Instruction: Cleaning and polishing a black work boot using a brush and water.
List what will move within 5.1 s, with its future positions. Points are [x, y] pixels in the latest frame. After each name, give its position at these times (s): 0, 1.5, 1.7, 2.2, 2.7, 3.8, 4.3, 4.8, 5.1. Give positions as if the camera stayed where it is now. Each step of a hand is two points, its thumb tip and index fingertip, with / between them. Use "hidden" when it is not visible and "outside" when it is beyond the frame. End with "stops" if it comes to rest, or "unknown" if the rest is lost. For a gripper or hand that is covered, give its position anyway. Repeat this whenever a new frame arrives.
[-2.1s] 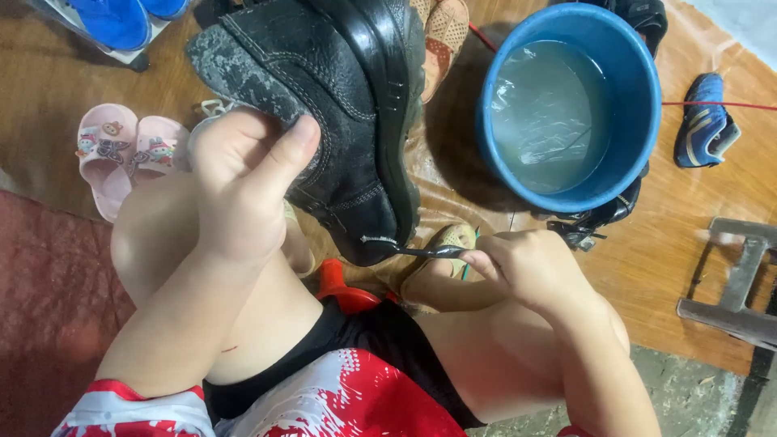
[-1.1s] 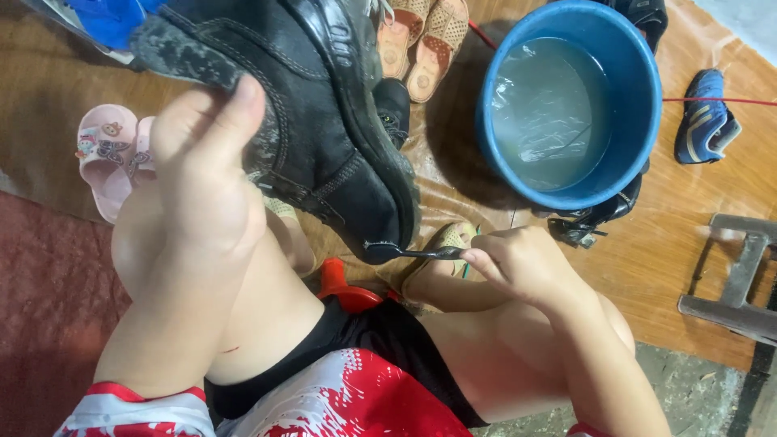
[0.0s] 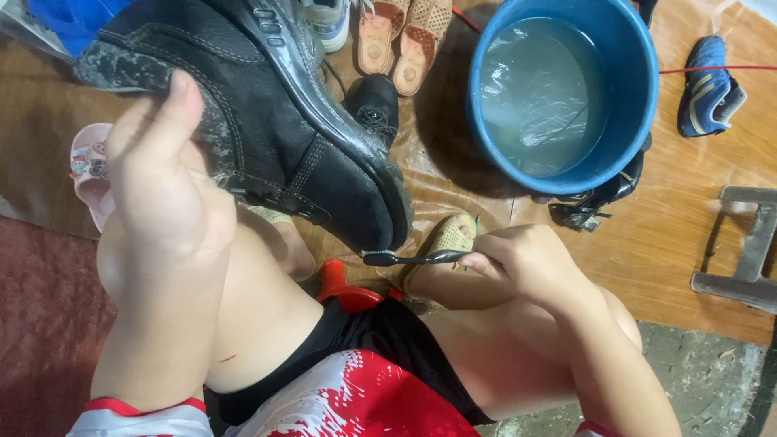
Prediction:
black leather work boot: [267, 103] [284, 71] [287, 71] [292, 72] [287, 80] [342, 103] [322, 132] [303, 131] [293, 125]
black toothbrush: [431, 257] [532, 137] [527, 142] [565, 131] [584, 129] [450, 149] [430, 171] [427, 239] [416, 254]
left hand: [184, 80]/[185, 104] [245, 65]/[244, 123] [254, 69]/[244, 122] [257, 69]/[234, 125] [256, 76]/[232, 137] [298, 70]/[296, 121] [297, 86]/[289, 134] [289, 104]/[279, 152] [259, 86]/[257, 118]
right hand: [472, 257]/[493, 268] [547, 145]/[543, 149] [539, 147]/[537, 153] [575, 147]/[576, 155] [589, 148]/[589, 162] [506, 171]/[513, 155] [480, 190]/[486, 186] [468, 245]/[487, 240] [454, 255]/[477, 248]

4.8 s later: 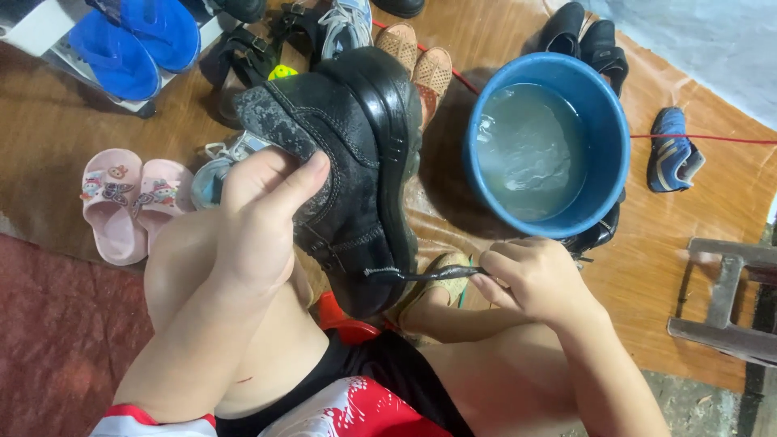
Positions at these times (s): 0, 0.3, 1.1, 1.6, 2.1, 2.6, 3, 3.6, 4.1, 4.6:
black leather work boot: [346, 176] [332, 169] [307, 153] [286, 141] [284, 143] [270, 136] [258, 129] [268, 133] [318, 146] [350, 165]
black toothbrush: [437, 274] [426, 288] [436, 252] [435, 259] [451, 237] [438, 232] [435, 243] [464, 242] [510, 155] [564, 146]
left hand: [337, 153]/[323, 193] [308, 136]/[301, 161] [250, 109]/[252, 119] [212, 100]/[222, 79] [213, 99]/[216, 85] [194, 85]/[202, 84] [166, 83]/[163, 86] [149, 95]/[151, 162] [234, 87]/[247, 73] [324, 154]/[308, 127]
right hand: [476, 282]/[492, 277] [462, 290]/[481, 284] [472, 261]/[481, 260] [466, 263]/[488, 262] [484, 256]/[506, 265] [469, 252]/[491, 268] [467, 261]/[489, 271] [488, 272]/[509, 264] [433, 249]/[483, 220] [475, 244]/[521, 221]

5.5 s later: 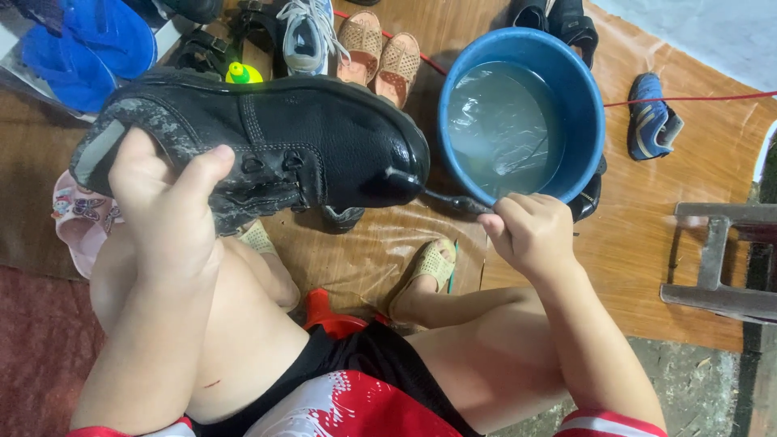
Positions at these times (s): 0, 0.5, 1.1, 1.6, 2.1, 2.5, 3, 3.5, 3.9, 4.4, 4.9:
black leather work boot: [261, 143] [240, 133] [271, 145] [317, 140] [335, 141] [354, 139] [362, 149] [366, 124] [374, 130] [358, 123] [291, 130]
black toothbrush: [449, 200] [438, 215] [449, 216] [447, 225] [462, 207] [403, 218] [472, 214] [399, 214] [466, 215] [442, 219] [422, 186]
left hand: [227, 148]/[198, 112] [203, 147]/[179, 124] [203, 142]/[197, 133] [242, 137]/[224, 141] [253, 139]/[229, 146] [245, 142]/[249, 148] [258, 147]/[275, 154] [267, 131]/[268, 136] [278, 134]/[288, 138] [251, 133]/[255, 144] [246, 134]/[218, 166]
right hand: [487, 218]/[514, 232] [475, 228]/[502, 234] [481, 225]/[507, 237] [481, 240]/[498, 232] [491, 227]/[503, 212] [444, 232]/[466, 222] [491, 235]/[498, 225] [438, 228]/[462, 215] [486, 235]/[492, 223] [472, 239]/[476, 222] [452, 218]/[471, 224]

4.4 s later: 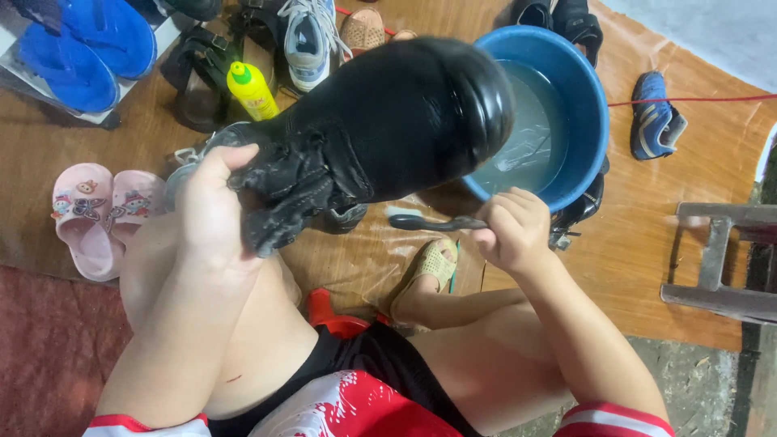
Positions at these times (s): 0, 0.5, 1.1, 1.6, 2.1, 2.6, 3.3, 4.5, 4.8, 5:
black leather work boot: [364, 131] [296, 138] [289, 129] [293, 121] [327, 118] [320, 114] [328, 105] [333, 110] [337, 119] [336, 118]
black toothbrush: [447, 225] [427, 191] [432, 159] [429, 159] [398, 190] [421, 178] [383, 195] [421, 187] [480, 162] [412, 203]
left hand: [256, 141]/[260, 152] [251, 143]/[222, 175] [234, 131]/[214, 158] [212, 116]/[203, 140] [233, 128]/[231, 145] [216, 118]/[230, 129] [208, 141]/[217, 146] [238, 163]/[252, 171] [247, 176]/[261, 179] [251, 182]/[263, 181]
right hand: [477, 247]/[481, 227] [457, 223]/[476, 229] [462, 195]/[484, 207] [452, 200]/[475, 207] [424, 211]/[450, 206] [453, 200]/[478, 190] [419, 215]/[443, 201] [463, 201]/[493, 180] [506, 197]/[516, 176] [450, 216]/[472, 192]

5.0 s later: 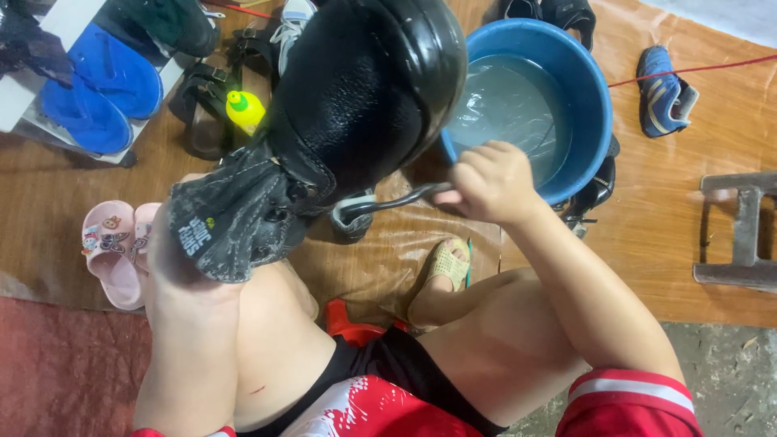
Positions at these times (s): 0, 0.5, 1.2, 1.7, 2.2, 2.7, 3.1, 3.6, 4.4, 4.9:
black leather work boot: [322, 127] [329, 133] [335, 160] [346, 166] [324, 174] [320, 198] [333, 204] [323, 157] [306, 150] [326, 153]
black toothbrush: [403, 200] [437, 180] [340, 141] [341, 162] [352, 144] [327, 146] [516, 109] [420, 114] [395, 184] [380, 192]
left hand: [247, 196]/[259, 195] [263, 198]/[258, 195] [318, 140]/[305, 146] [334, 148]/[321, 146] [341, 148]/[316, 156] [368, 221]/[327, 232] [319, 173]/[325, 180] [278, 176]/[279, 186] [257, 164]/[261, 186] [274, 164]/[289, 196]
right hand: [440, 209]/[463, 183] [473, 197]/[481, 174] [348, 226]/[378, 183] [366, 199]/[391, 194] [380, 197]/[400, 200] [361, 200]/[382, 197] [515, 167]/[466, 169] [454, 152]/[469, 169] [424, 204]/[451, 206] [422, 212]/[448, 214]

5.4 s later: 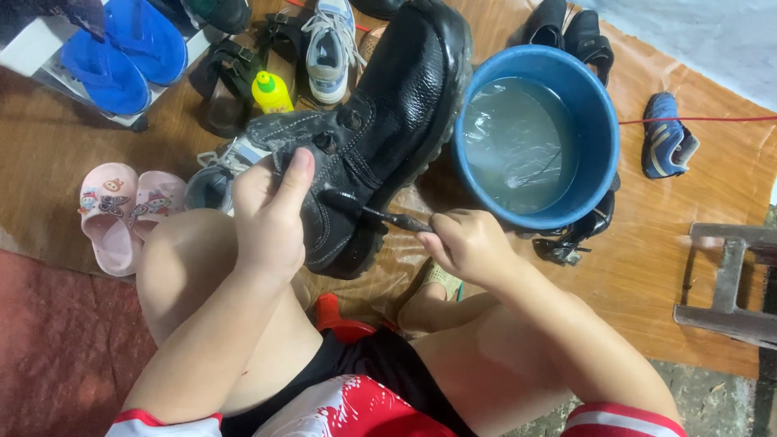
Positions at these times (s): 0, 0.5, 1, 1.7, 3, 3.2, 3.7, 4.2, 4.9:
black leather work boot: [368, 143] [360, 138] [334, 136] [359, 148] [331, 155] [330, 149] [324, 135] stops
black toothbrush: [386, 216] [409, 194] [377, 247] [395, 214] [519, 177] [515, 184] [503, 180] [504, 183] [516, 175]
left hand: [310, 139]/[323, 170] [294, 130]/[289, 144] [257, 116]/[265, 122] [297, 110]/[278, 122] [278, 139]/[291, 138] [277, 136]/[289, 141] [271, 121]/[281, 122] [280, 118]/[284, 114] [277, 122]/[283, 125]
right hand: [425, 240]/[442, 245] [446, 222]/[463, 227] [416, 258]/[433, 254] [429, 237]/[448, 245] [535, 214]/[532, 189] [529, 191]/[533, 201] [515, 184]/[521, 192] [510, 185]/[516, 194] [528, 184]/[535, 197]

